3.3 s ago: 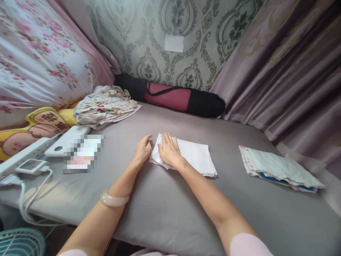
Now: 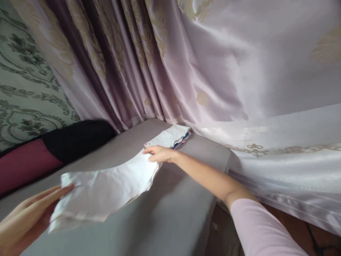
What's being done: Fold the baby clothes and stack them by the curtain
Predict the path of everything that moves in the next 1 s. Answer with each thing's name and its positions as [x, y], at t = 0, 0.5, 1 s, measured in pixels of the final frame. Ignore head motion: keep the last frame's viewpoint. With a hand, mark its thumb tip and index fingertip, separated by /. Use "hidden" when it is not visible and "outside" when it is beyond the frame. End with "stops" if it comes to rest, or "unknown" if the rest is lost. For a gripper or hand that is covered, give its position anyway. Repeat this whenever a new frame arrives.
white baby garment: [109, 188] [164, 133] [167, 137]
right hand: [150, 160]/[141, 153] [182, 120]/[176, 119] [183, 124]/[180, 124]

